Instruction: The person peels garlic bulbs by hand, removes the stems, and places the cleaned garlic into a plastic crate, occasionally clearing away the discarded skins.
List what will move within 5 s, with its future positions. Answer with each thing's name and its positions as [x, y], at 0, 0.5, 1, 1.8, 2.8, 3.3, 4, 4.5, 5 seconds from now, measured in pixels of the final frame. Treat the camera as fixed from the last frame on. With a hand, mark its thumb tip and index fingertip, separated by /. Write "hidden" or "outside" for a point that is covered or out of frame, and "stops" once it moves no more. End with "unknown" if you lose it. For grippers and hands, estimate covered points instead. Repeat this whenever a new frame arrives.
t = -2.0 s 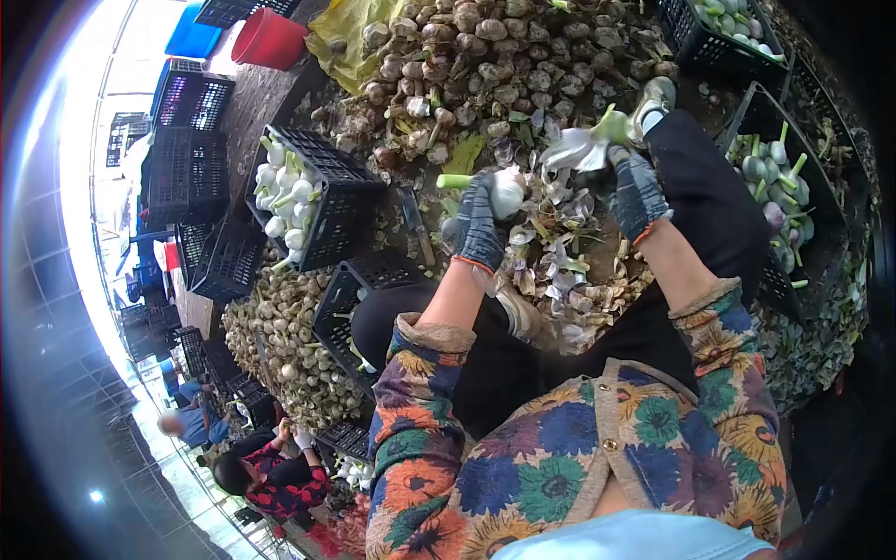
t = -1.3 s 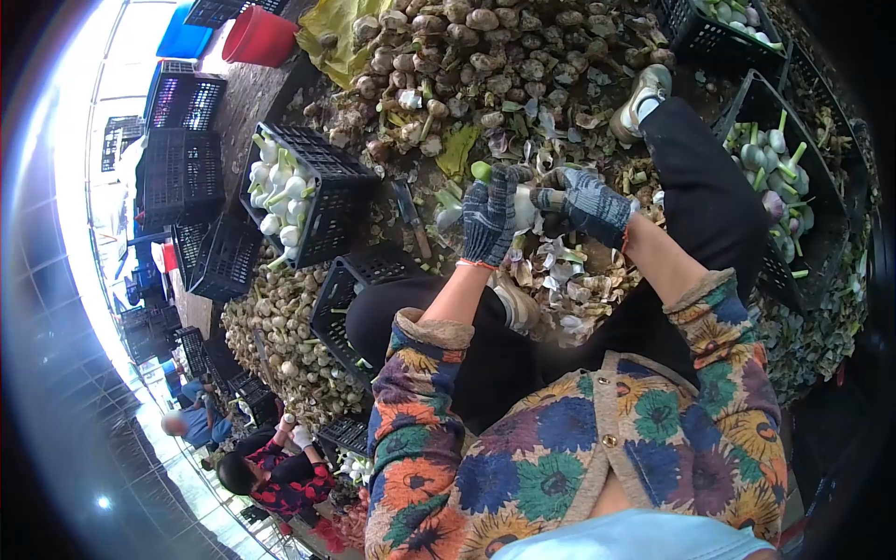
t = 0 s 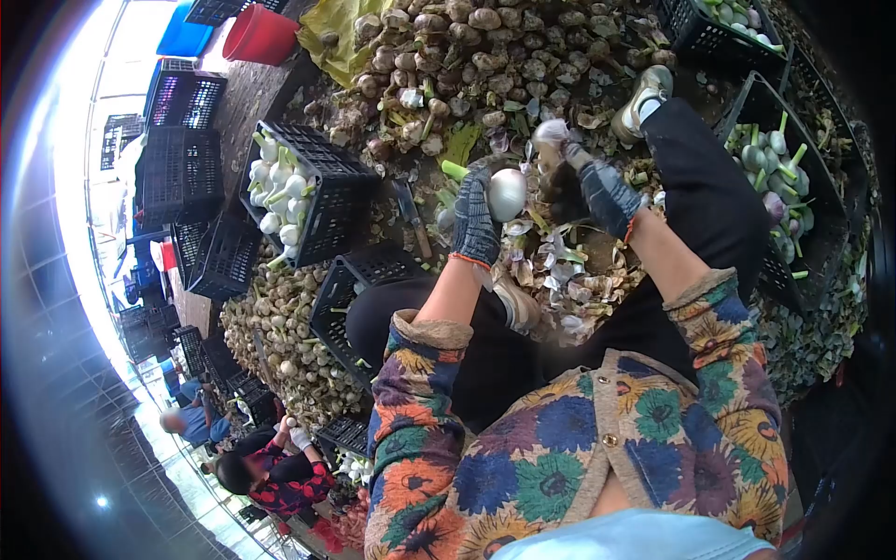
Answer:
white garlic bulb with green stem: [505, 193] [523, 196] [521, 197] [523, 193] [514, 192] [511, 193] [516, 203] [764, 117] hidden
left hand: [477, 168]/[495, 160] [500, 167]/[510, 178] [503, 169]/[503, 171] [505, 168]/[508, 160] [486, 169]/[510, 170] [488, 173]/[507, 173] [491, 177]/[504, 174] [440, 160]/[459, 151] [468, 176]/[463, 176]
right hand: [558, 161]/[552, 178] [543, 179]/[538, 192] [555, 184]/[558, 180] [541, 192]/[539, 191] [517, 192]/[527, 183] [540, 202]/[540, 193] [532, 185]/[529, 194] [785, 125]/[770, 105] [572, 112]/[594, 94]

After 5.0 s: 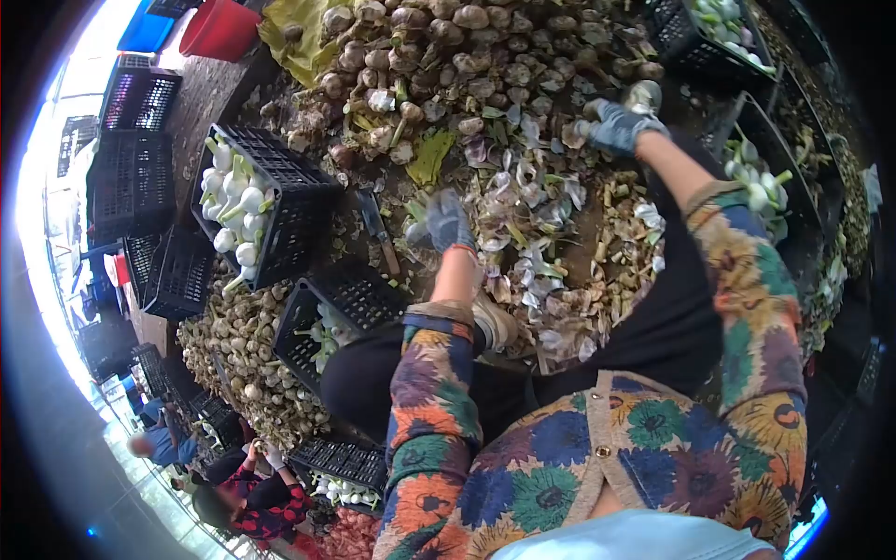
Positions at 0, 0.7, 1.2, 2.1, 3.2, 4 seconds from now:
small white garlic bulb: hidden hidden hidden [670, 248] [710, 169] hidden
heap of loose garlic skins: [543, 245] [554, 265] [587, 316] [631, 292] [637, 320] [638, 303]
left hand: [450, 192]/[442, 191] [578, 284]/[567, 271] [479, 227]/[487, 209] [367, 245]/[365, 239] [374, 251]/[366, 247] [356, 270]/[346, 266]
right hand: [575, 129]/[593, 108] [533, 251]/[528, 239] [584, 187]/[584, 160] [655, 297]/[652, 274] [722, 320]/[728, 315] [622, 326]/[617, 317]

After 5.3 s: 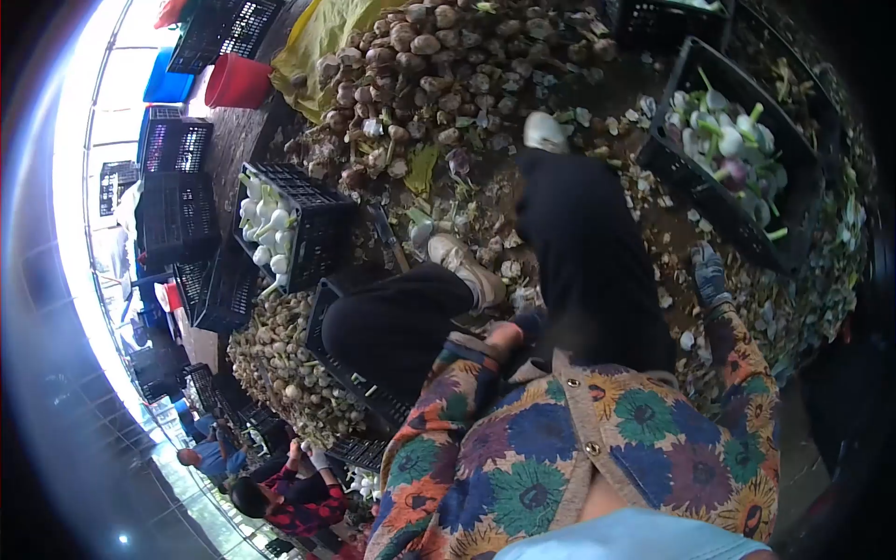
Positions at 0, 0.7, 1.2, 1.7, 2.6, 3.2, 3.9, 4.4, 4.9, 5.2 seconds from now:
large garlic bulb with thick green stem: hidden [580, 50] [580, 50] [566, 52] [443, 108] [439, 157] [440, 149] [453, 154] [454, 161] [460, 166]
left hand: [504, 299]/[503, 289] [548, 251]/[546, 250] [546, 251]/[543, 252] [517, 171]/[518, 169] [410, 109]/[381, 91] [406, 139]/[387, 116] [415, 128]/[391, 105] [414, 133]/[400, 117] [422, 133]/[425, 129] [431, 149]/[443, 146]
right hand: [696, 246]/[697, 240] [584, 62]/[591, 52] [602, 41]/[593, 28] [558, 33]/[567, 34] [459, 85]/[472, 72] [540, 45]/[533, 40] [432, 119]/[443, 132] [438, 129]/[447, 138] [455, 136]/[468, 135] [459, 134]/[471, 136]

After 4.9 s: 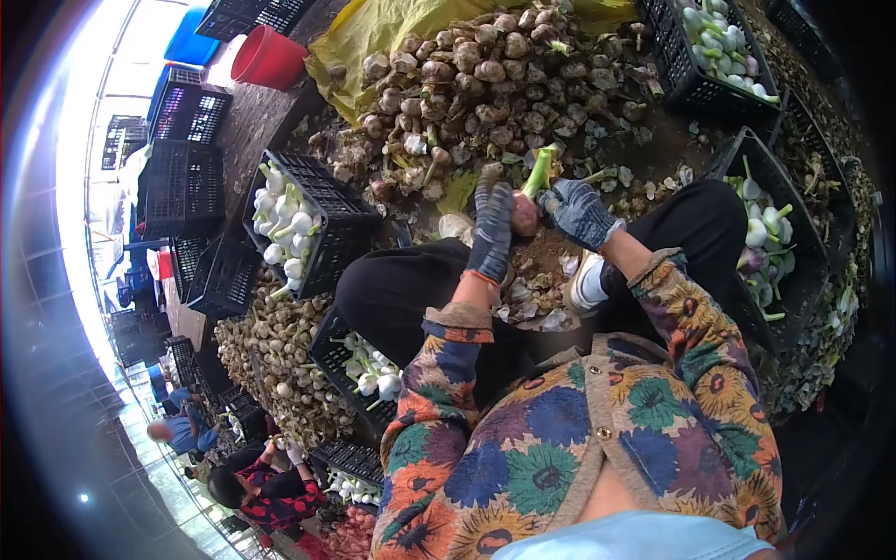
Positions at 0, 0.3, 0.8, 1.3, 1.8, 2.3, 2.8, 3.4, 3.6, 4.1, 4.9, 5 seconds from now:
large garlic bulb with thick green stem: [522, 214] [526, 220] [537, 221] [534, 229] [524, 220] [478, 221] [514, 233] [515, 232] [511, 234] [508, 213] [481, 205] [472, 204]
green and white garlic husk: hidden hidden hidden [543, 189] [543, 179] [542, 191] [554, 262] stops
left hand: [509, 188]/[502, 178] [513, 206]/[517, 198] [521, 207]/[545, 202] [528, 214]/[538, 209] [508, 193]/[520, 195] [448, 199]/[472, 199] [501, 203]/[507, 190] [494, 206]/[500, 193] [486, 204]/[496, 188] [480, 198]/[494, 190] [465, 182]/[480, 183] [445, 178]/[465, 183]
right hand: [544, 202]/[553, 202] [546, 200]/[553, 202] [558, 191]/[552, 191] [562, 189]/[553, 195] [561, 187]/[548, 188] [563, 230]/[562, 208] [526, 220]/[531, 228] [547, 209]/[555, 201] [539, 209]/[532, 217] [558, 185]/[555, 181] [531, 293]/[522, 258] [545, 251]/[554, 204]

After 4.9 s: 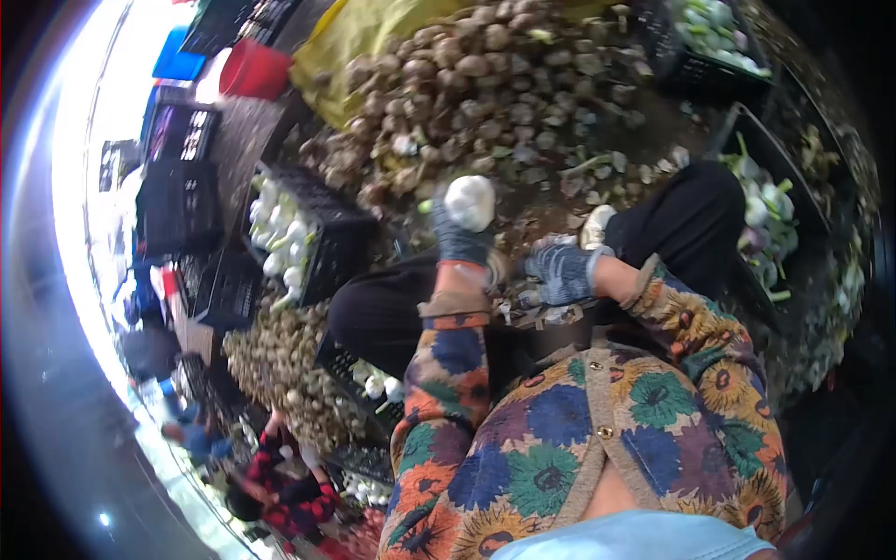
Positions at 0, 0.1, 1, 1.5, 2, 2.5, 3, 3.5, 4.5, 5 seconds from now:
small purplish garlic bulb with long stem: hidden hidden [474, 158] [476, 156] [498, 139] [484, 157] [482, 169] [484, 172] [472, 167] [481, 173]
left hand: [451, 182]/[466, 182] [431, 179]/[452, 182] [452, 148]/[468, 142] [471, 155]/[481, 152] [483, 136]/[480, 120] [470, 154]/[464, 132] [467, 156]/[472, 145] [467, 155]/[477, 147] [461, 157]/[464, 156] [474, 174]/[471, 158]
right hand: [527, 291]/[515, 255] [539, 246]/[544, 197] [713, 93]/[714, 85] [618, 90]/[626, 83] [514, 102]/[510, 107] [489, 146]/[495, 148] [492, 158]/[493, 154] [499, 164]/[498, 157] [547, 123]/[536, 125] [482, 163]/[483, 148]

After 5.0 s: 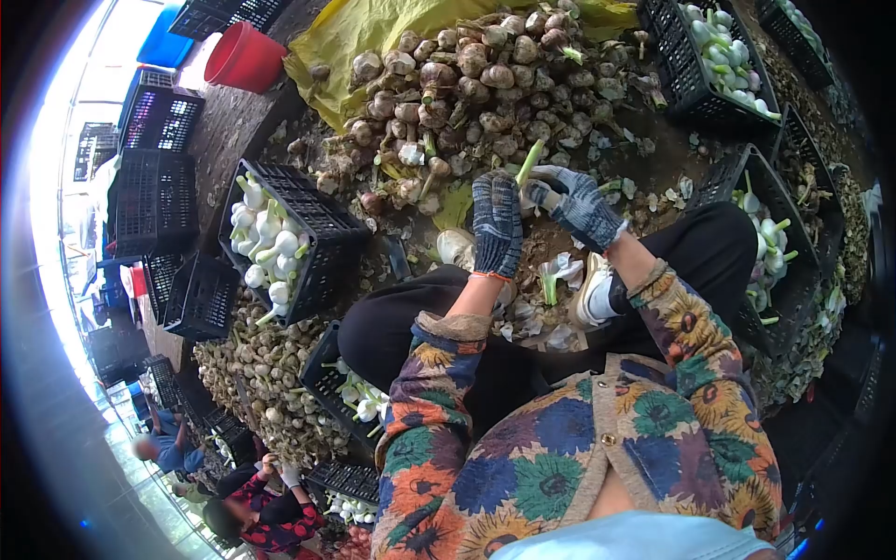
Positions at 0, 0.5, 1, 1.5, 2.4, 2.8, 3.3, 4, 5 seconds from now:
small purplish garlic bulb with long stem: [521, 199] [523, 203] [516, 201] [529, 220] [538, 216] [537, 211] [531, 199] [504, 215] [533, 234]
left hand: [509, 198]/[505, 180] [508, 191]/[510, 182] [485, 176]/[514, 186] [507, 183]/[532, 191] [539, 207]/[535, 196] [536, 206]/[535, 191] [483, 179]/[495, 177] [457, 166]/[480, 170] [521, 216]/[517, 197]
right hand: [533, 191]/[530, 174] [541, 194]/[541, 185] [553, 196]/[555, 185] [543, 179]/[533, 175] [551, 182]/[544, 173] [561, 178]/[549, 181] [557, 179]/[547, 175] [567, 245]/[561, 222] [543, 188]/[534, 187]

